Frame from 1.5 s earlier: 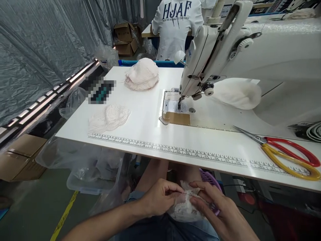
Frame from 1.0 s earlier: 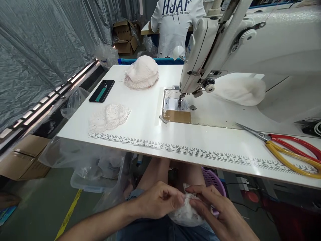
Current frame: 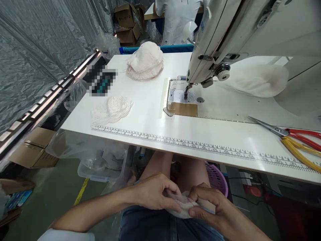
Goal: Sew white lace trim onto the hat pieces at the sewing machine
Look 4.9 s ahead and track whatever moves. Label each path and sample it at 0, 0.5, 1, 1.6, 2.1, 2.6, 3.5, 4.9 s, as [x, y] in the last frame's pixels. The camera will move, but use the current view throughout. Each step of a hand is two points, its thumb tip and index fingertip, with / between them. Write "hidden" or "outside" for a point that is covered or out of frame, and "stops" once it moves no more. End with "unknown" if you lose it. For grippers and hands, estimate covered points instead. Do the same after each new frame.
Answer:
white lace-trimmed fabric piece: [183, 206] [182, 204] [183, 206] [181, 208] [179, 208] [180, 206] [180, 210] [184, 216]
left hand: [184, 212]/[184, 205] [177, 218]/[176, 203] [182, 216]/[177, 209] [182, 215]/[180, 209] [178, 217]/[178, 206] [183, 218]/[181, 208] [182, 222]/[180, 210] [188, 220]/[180, 217]
right hand: [187, 207]/[190, 209] [188, 205]/[193, 210] [187, 210]/[189, 209] [182, 216]/[182, 211] [183, 211]/[184, 212] [183, 212]/[184, 210] [183, 213]/[186, 215] [186, 214]/[185, 213]

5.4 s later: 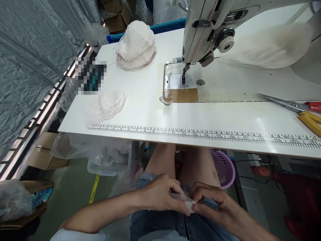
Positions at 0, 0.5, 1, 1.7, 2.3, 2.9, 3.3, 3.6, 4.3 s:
left hand: [195, 218]/[189, 208] [199, 221]/[186, 210] [188, 216]/[183, 207] [188, 218]/[183, 206] [191, 217]/[182, 208] [190, 216]/[179, 210] [190, 223]/[179, 212] [189, 221]/[179, 211] [191, 223]/[180, 210]
right hand: [191, 203]/[195, 212] [193, 206]/[197, 214] [194, 204]/[198, 211] [192, 203]/[196, 212] [191, 202]/[196, 211] [189, 204]/[194, 210] [190, 204]/[193, 215] [188, 207]/[192, 214] [184, 203]/[192, 212]

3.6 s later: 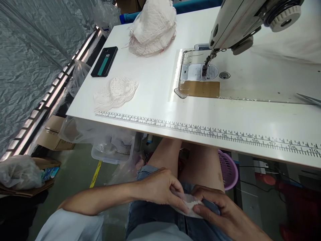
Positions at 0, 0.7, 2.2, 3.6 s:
white lace-trimmed fabric piece: [191, 206] [190, 201] [195, 211] [187, 180]
left hand: [194, 221]/[183, 208] [198, 224]/[184, 208] [200, 217]/[192, 210] [195, 202]/[198, 188]
right hand: [193, 206]/[196, 213] [190, 202]/[196, 212] [194, 208]/[200, 212] [212, 193]/[203, 195]

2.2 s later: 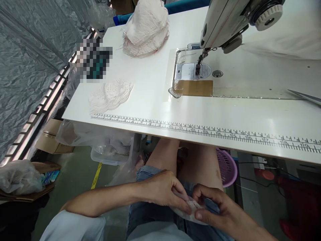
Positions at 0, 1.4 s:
white lace-trimmed fabric piece: [192, 209] [183, 179]
left hand: [196, 215]/[189, 208] [190, 200]/[194, 186]
right hand: [190, 206]/[197, 210] [207, 191]/[198, 193]

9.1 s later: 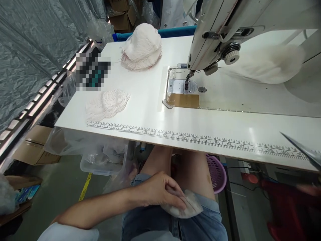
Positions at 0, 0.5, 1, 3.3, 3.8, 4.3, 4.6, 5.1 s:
white lace-trimmed fabric piece: [187, 205] [185, 211] [185, 214] [189, 206] [186, 201] [185, 206] [185, 207] [180, 209]
scissors with red and yellow handles: hidden [214, 204] [210, 200] hidden [300, 136] stops
left hand: [193, 213]/[187, 203] [200, 220]/[193, 211] [194, 221]/[191, 213] [195, 215]/[190, 201] [196, 208]/[190, 200] [191, 214]/[190, 205] [189, 218]/[188, 206] [180, 216]/[180, 209]

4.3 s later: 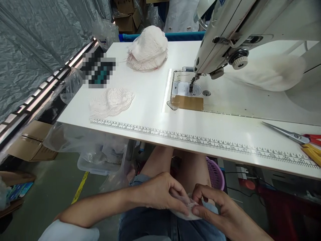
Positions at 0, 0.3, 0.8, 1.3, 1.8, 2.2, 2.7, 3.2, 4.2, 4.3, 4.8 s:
white lace-trimmed fabric piece: [188, 208] [187, 209] [183, 210] [182, 206] [183, 207] [182, 206] [184, 206] [184, 205] [177, 209] [180, 205] [177, 207]
left hand: [194, 216]/[193, 208] [193, 220]/[191, 209] [184, 218]/[183, 211] [186, 222]/[180, 213] [184, 218]/[182, 210] [182, 218]/[182, 210] [182, 215]/[180, 209] [185, 215]/[177, 211] [173, 211]/[175, 205] [169, 213]/[173, 203] [165, 213]/[170, 203]
right hand: [190, 205]/[195, 209] [191, 205]/[198, 211] [187, 209]/[191, 213] [183, 208]/[190, 214] [182, 211]/[186, 211] [181, 209]/[188, 212] [182, 210]/[188, 210] [181, 208]/[190, 210] [187, 205]/[197, 212] [188, 201]/[198, 210] [186, 203]/[198, 210]

